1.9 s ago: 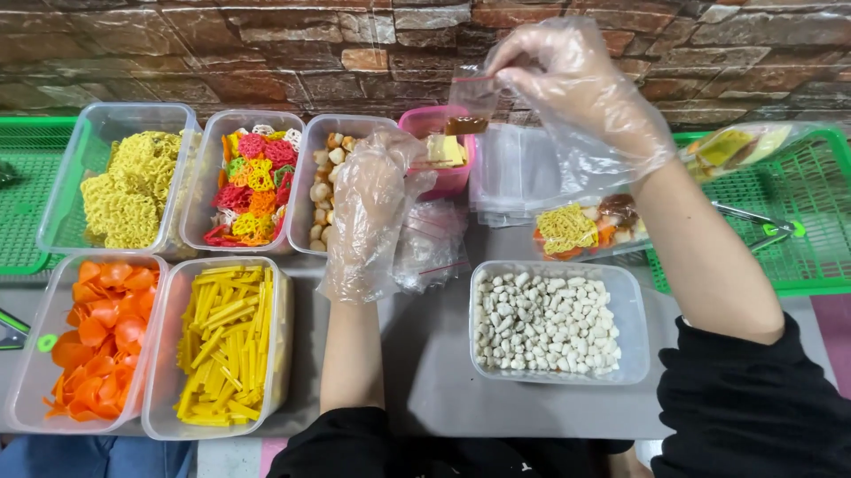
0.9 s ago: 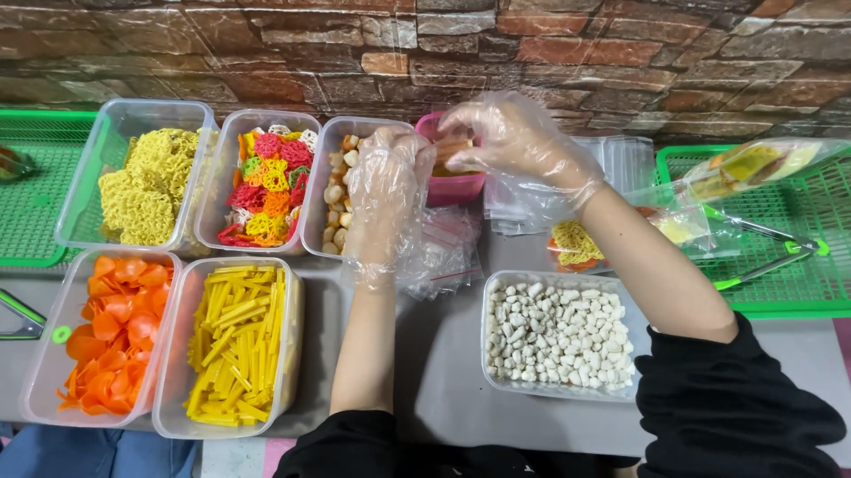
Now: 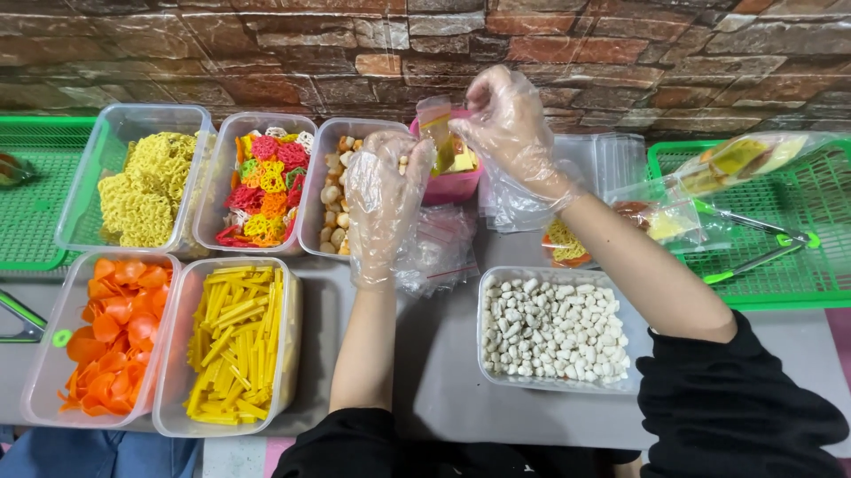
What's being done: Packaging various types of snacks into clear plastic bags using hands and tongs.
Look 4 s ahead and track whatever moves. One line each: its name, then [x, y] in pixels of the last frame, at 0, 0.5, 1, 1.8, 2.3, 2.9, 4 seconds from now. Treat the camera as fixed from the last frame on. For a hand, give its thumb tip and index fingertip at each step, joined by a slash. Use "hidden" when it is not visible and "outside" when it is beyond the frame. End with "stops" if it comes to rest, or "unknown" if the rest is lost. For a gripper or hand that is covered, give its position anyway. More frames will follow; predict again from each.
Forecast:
small sachet of yellow oil: [436, 135] [444, 144] [536, 133] [582, 207] [581, 198] [580, 194] [563, 222]
left hand: [433, 146]/[422, 154] [441, 150]/[431, 149] [458, 154]/[451, 133] [594, 229]/[577, 220] [588, 220]/[570, 224] [567, 215]/[549, 223] [553, 205]/[547, 204]
right hand: [454, 127]/[466, 105] [456, 158]/[447, 150] [545, 131]/[542, 128] [565, 225]/[565, 210] [581, 224]/[584, 219] [589, 221]/[589, 209] [585, 225]/[577, 213]

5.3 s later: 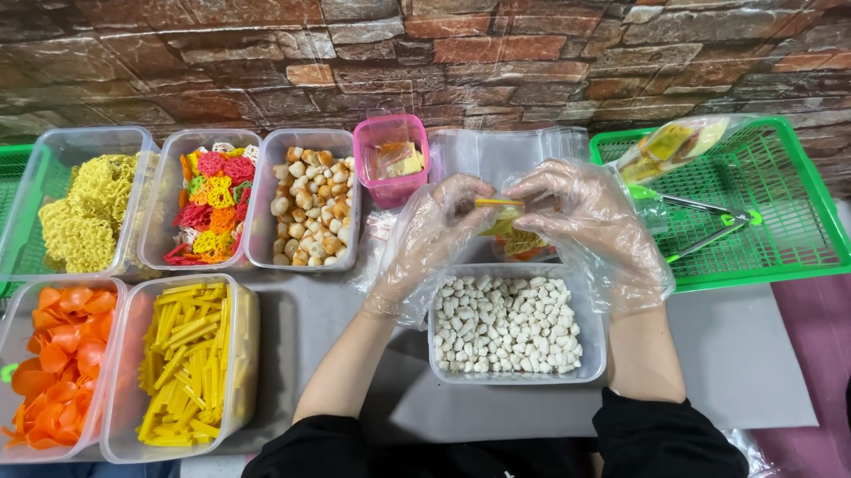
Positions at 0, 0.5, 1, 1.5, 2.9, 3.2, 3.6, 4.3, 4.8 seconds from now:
small sachet of yellow oil: [499, 214] [498, 218] [488, 211] [496, 208] [500, 204] [497, 201] [498, 203] [554, 178] [628, 213]
left hand: [495, 209]/[493, 184] [499, 211]/[496, 189] [492, 210]/[487, 180] [492, 203]/[489, 194] [492, 204]/[488, 191] [495, 209]/[488, 192] [490, 202]/[486, 197] [493, 212]/[494, 199] [492, 230]/[491, 222]
right hand: [514, 225]/[506, 197] [509, 210]/[503, 201] [503, 220]/[497, 200] [503, 207]/[503, 198] [497, 222]/[491, 216] [497, 227]/[494, 217] [490, 222]/[487, 215] [552, 196]/[561, 183] [634, 208]/[637, 193]

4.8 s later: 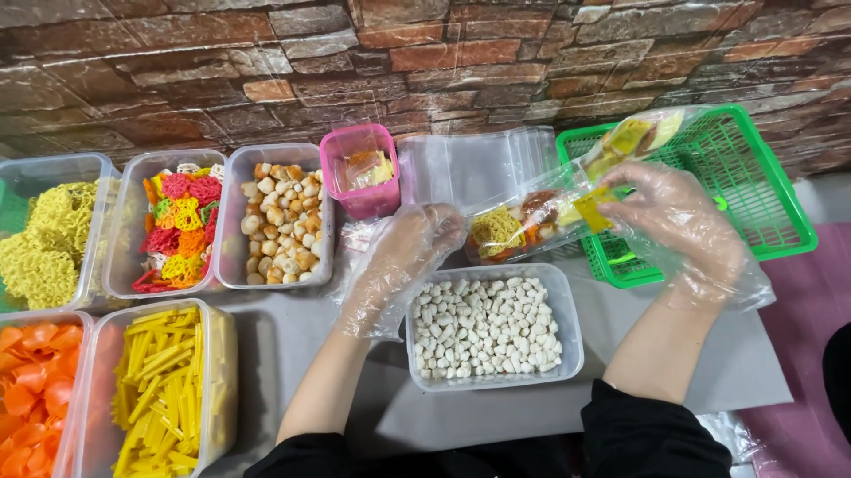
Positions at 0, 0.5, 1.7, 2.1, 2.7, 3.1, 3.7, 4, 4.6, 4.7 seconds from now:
small sachet of yellow oil: [594, 208] [525, 203] [501, 194] [489, 199] [480, 199] [483, 201] [472, 193] [467, 199] hidden hidden
clear zip bag of mixed snacks: [535, 218] [486, 220] [465, 219] [461, 224] [460, 225] [469, 225] [460, 223] [459, 226] [458, 234] [457, 235]
left hand: [463, 234]/[462, 226] [461, 216]/[458, 194] [434, 196]/[435, 198] [438, 202]/[443, 201] [436, 197]/[442, 201] [442, 199]/[447, 201] [434, 194]/[435, 199] [453, 203]/[448, 192] [454, 202]/[450, 208] [447, 199]/[444, 206]
right hand: [599, 203]/[602, 188] [531, 203]/[531, 188] [504, 200]/[516, 190] [491, 207]/[506, 202] [509, 209]/[503, 205] [520, 207]/[508, 199] [507, 211]/[504, 187] [510, 213]/[505, 204] [495, 240]/[494, 235] [497, 233]/[501, 229]

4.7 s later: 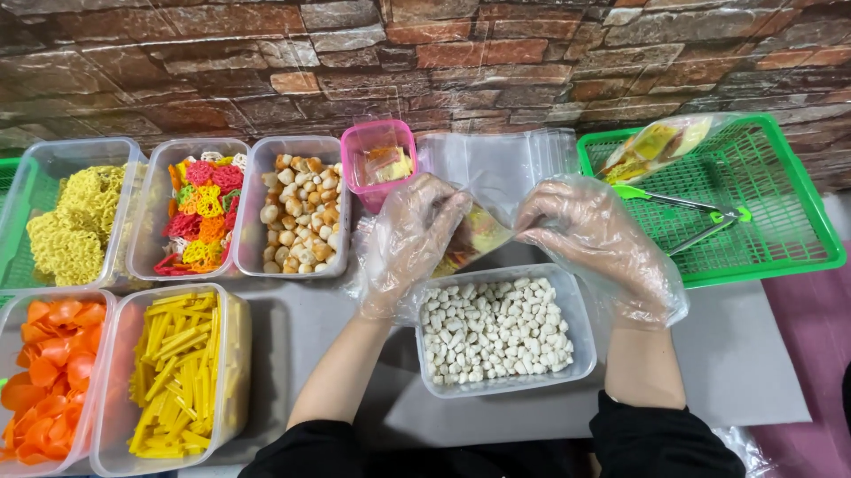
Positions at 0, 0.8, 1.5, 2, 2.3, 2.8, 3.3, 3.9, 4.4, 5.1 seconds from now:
clear zip bag of mixed snacks: [475, 235] [549, 220] [541, 238] [543, 245] [543, 245] [543, 245] [543, 245] [559, 239] [512, 278] [477, 258]
clear tub of white snack pieces: [503, 331] [503, 331] [505, 341] [474, 392] [425, 433] [304, 398] [282, 377] stops
left hand: [467, 199]/[462, 206] [481, 228]/[488, 220] [474, 250]/[515, 263] [484, 307]/[486, 311] [440, 341]/[455, 336] [377, 318]/[387, 303] [474, 211]/[473, 195] [527, 210]/[545, 216] [532, 219]/[527, 216] [488, 198]/[477, 219]
right hand: [515, 235]/[519, 231] [614, 211]/[614, 213] [595, 240]/[589, 224] [511, 350]/[539, 332] [475, 420]/[483, 408] [354, 432]/[364, 423] [395, 395]/[391, 381] [606, 206]/[621, 181] [548, 217]/[563, 185] [531, 271]/[509, 231]

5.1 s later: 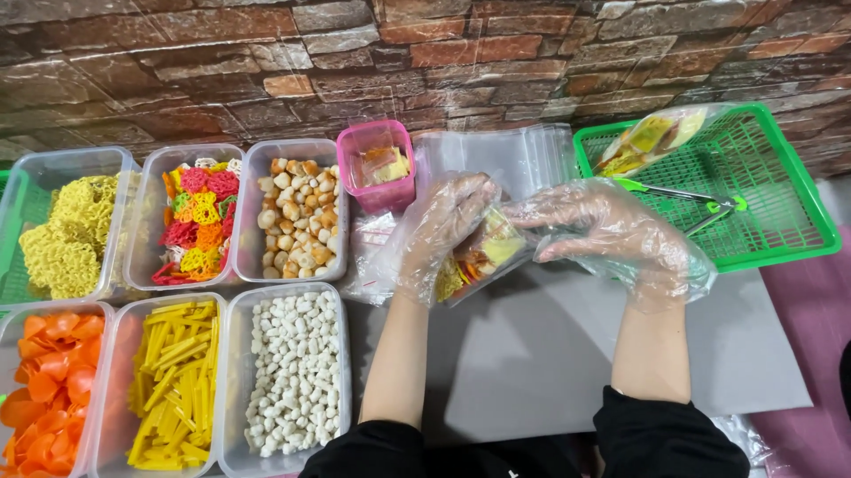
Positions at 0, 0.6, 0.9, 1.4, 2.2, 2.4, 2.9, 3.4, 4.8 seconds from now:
left hand: [490, 192]/[479, 213] [494, 200]/[495, 213] [495, 196]/[497, 208] [474, 185]/[481, 199] [495, 189]/[491, 210] [484, 182]/[488, 205] [484, 181]/[483, 206] [522, 225]/[515, 197] [529, 217]/[519, 214]
right hand: [535, 263]/[512, 224] [528, 267]/[502, 235] [510, 289]/[486, 265] [533, 274]/[516, 246] [538, 257]/[533, 247] [532, 255]/[516, 231] [513, 252]/[503, 232] [520, 252]/[530, 245] [524, 232]/[525, 208]

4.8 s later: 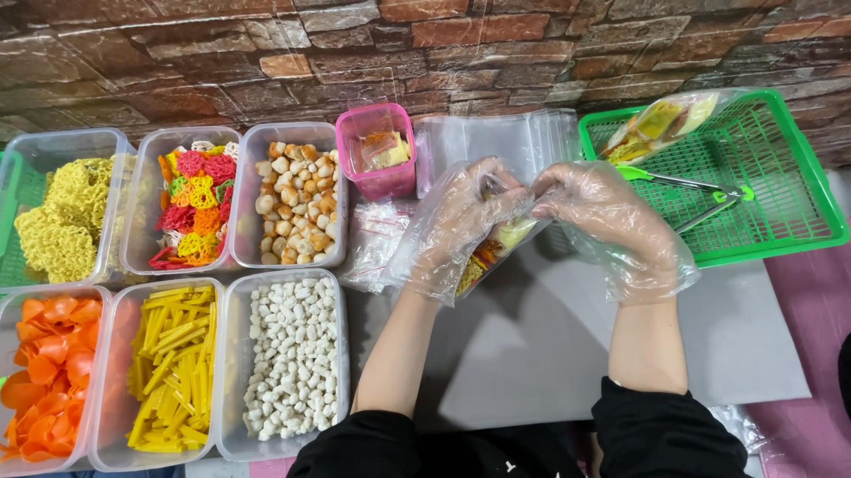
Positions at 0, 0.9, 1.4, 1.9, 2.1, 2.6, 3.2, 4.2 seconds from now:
left hand: [532, 198]/[521, 196] [533, 186]/[517, 187] [515, 173]/[499, 178] [512, 177]/[507, 188] [523, 176]/[507, 184] [522, 175]/[506, 181] [529, 176]/[515, 180] [506, 170]/[495, 178]
right hand: [527, 216]/[528, 191] [539, 210]/[535, 204] [532, 186]/[524, 179] [526, 190]/[522, 180] [526, 191]/[521, 182] [522, 191]/[516, 173] [525, 188]/[518, 172] [517, 182]/[513, 160]

